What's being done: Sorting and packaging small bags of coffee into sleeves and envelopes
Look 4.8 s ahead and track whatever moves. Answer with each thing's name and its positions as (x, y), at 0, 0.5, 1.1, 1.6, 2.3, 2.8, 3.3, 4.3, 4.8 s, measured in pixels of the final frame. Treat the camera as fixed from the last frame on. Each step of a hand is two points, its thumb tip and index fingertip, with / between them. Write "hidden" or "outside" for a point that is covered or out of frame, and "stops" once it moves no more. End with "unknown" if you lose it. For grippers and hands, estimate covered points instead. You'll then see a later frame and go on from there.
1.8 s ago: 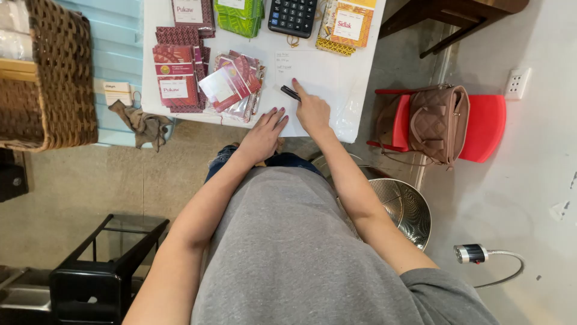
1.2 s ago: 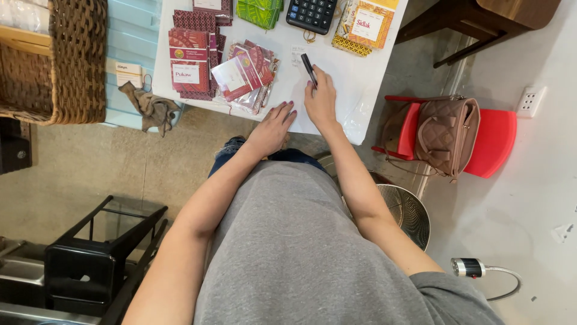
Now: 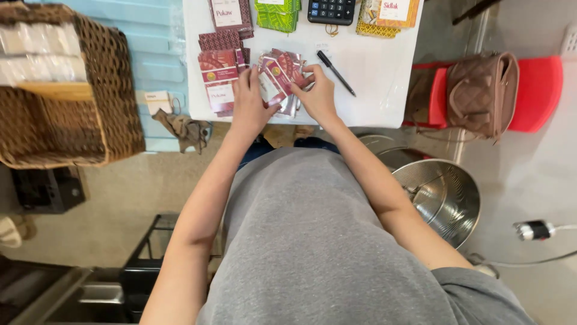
red Pukaw packet in clear wrap: (276, 79) (208, 65) (201, 74) (191, 65) (191, 65) (191, 65) hidden hidden hidden
purple Pukaw packet with handwriting: hidden (267, 78) (278, 80) (283, 83) (282, 86) (233, 77) (218, 79) (214, 73) (214, 73)
brown Pukaw packet: hidden hidden hidden hidden hidden (288, 84) (295, 87) (276, 75) (275, 68)
left hand: (276, 107)/(256, 66) (200, 73)/(193, 58) (205, 89)/(195, 70) (225, 89)/(225, 75) (271, 92)/(268, 82) (224, 85)/(207, 67) (206, 85)/(189, 69) (254, 89)/(251, 83) (256, 91)/(255, 79)
right hand: (290, 86)/(302, 72) (300, 34)/(301, 30) (275, 87)/(302, 74) (306, 85)/(306, 83) (296, 85)/(303, 79) (302, 77)/(307, 73) (297, 99)/(306, 93) (292, 69)/(303, 44) (293, 49)/(297, 40)

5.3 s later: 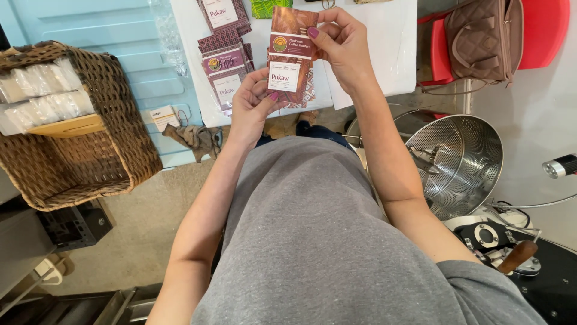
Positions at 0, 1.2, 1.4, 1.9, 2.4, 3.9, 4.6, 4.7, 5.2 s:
brown Pukaw packet: (291, 56) (271, 44) (270, 39) (273, 30) (224, 73) stops
stack of orange patterned sleeves: (307, 90) (307, 90) (307, 90) (307, 90) (307, 90) (324, 55) (338, 66) (339, 67) (323, 68)
left hand: (278, 93)/(273, 72) (269, 86)/(258, 65) (268, 82)/(258, 60) (271, 74)/(261, 54) (225, 103)/(209, 84) (299, 78)/(267, 50) (299, 107)/(291, 67) (301, 104)/(293, 70) (299, 90)/(291, 66)
right hand: (310, 31)/(314, 24) (266, 85)/(271, 71) (265, 80)/(270, 68) (269, 71)/(274, 59) (305, 65)/(313, 51) (289, 85)/(302, 66) (304, 100)/(311, 74) (306, 102)/(310, 75) (325, 90)/(325, 88)

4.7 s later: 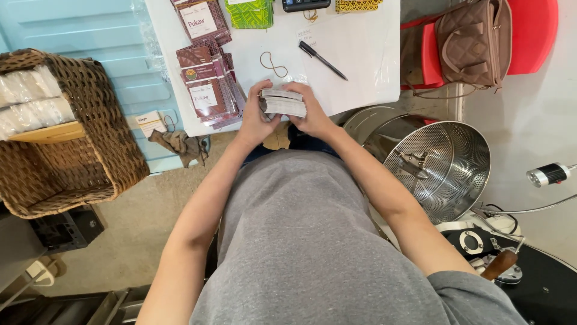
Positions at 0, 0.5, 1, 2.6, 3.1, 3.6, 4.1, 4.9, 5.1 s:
stack of orange patterned sleeves: (283, 102) (280, 91) (266, 76) outside outside outside outside (254, 64) (273, 78)
dark rubber band: (273, 65) (273, 65) (273, 65) (273, 65) (273, 65) (273, 65) (265, 61) (283, 16) (283, 16)
left hand: (280, 115)/(270, 82) (277, 101)/(268, 77) (267, 88)/(242, 62) outside outside outside (189, 64)/(193, 35) (267, 87)/(257, 68) (275, 85)/(262, 57)
right hand: (285, 113)/(287, 87) (307, 99)/(307, 96) (268, 123)/(267, 116) unknown

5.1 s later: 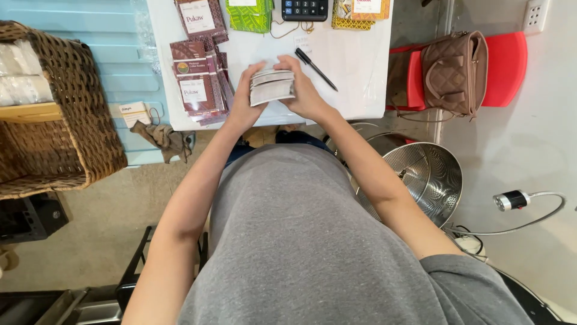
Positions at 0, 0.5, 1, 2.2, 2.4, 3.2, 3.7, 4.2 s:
stack of orange patterned sleeves: (271, 88) (269, 75) (269, 79) (245, 86) (239, 86) (222, 84) (230, 83) (240, 88)
green YSK Blend packet: hidden hidden hidden (279, 66) (282, 32) outside stops
red rubber band: hidden hidden hidden hidden (295, 73) (295, 73) (282, 33) (284, 31)
left hand: (271, 94)/(260, 66) (271, 91)/(244, 44) (262, 64)/(260, 55) (237, 90)/(241, 76) (228, 94)/(236, 78) (210, 93)/(220, 77) (217, 84)/(229, 75) (227, 82)/(244, 74)
right hand: (274, 95)/(280, 61) (265, 95)/(281, 53) (269, 95)/(278, 61) (286, 70)/(283, 74) (288, 39)/(288, 32) (292, 27)/(296, 23) (289, 34)/(291, 23) (258, 78)/(255, 60)

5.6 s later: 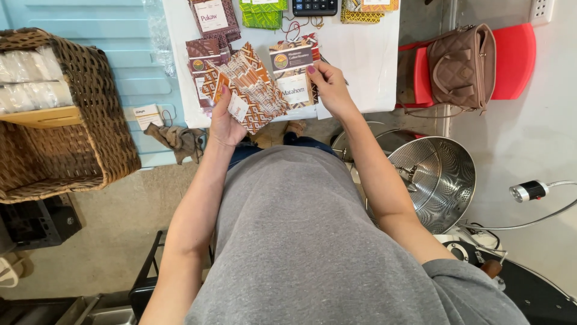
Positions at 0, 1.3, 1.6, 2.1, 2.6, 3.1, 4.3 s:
stack of orange patterned sleeves: (245, 88) (230, 101) (230, 100) (204, 63) (155, 5) outside (276, 86)
dark brown Marahom packet: (293, 76) (289, 70) (295, 60) outside outside outside hidden
red and white patterned packet: (312, 47) (312, 47) (312, 47) (312, 47) (312, 47) (312, 47) (307, 62)
left hand: (224, 83)/(246, 76) (210, 102)/(227, 89) (210, 102)/(228, 87) (180, 66)/(195, 50) (133, 7)/outside outside (280, 87)/(266, 83)
right hand: (306, 64)/(303, 77) (276, 85)/(287, 56) (284, 72)/(297, 43) (245, 8)/outside outside outside (303, 81)/(316, 67)

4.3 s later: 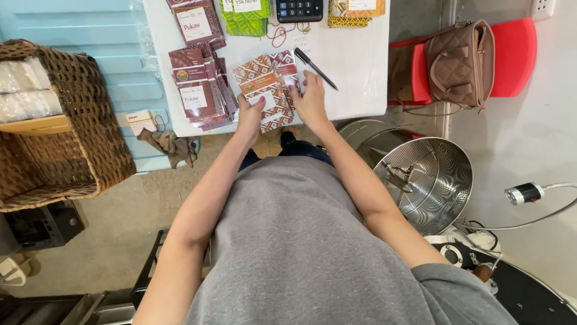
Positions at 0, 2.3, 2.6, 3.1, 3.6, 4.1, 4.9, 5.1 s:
black pen: (316, 69) (316, 69) (314, 50) (309, 46) (316, 56) stops
brown Pukaw packet: (191, 86) (191, 86) (191, 86) (191, 86) (186, 83) (182, 86) (173, 90) (162, 89)
stack of orange patterned sleeves: (263, 93) (257, 76) (262, 76) stops
left hand: (267, 94)/(254, 89) (258, 80)/(238, 68) (261, 81)/(241, 69) (265, 90)/(244, 72) (203, 94)/(159, 79) (182, 100)/(165, 83) (168, 102)/(169, 95) (160, 100)/(165, 95)

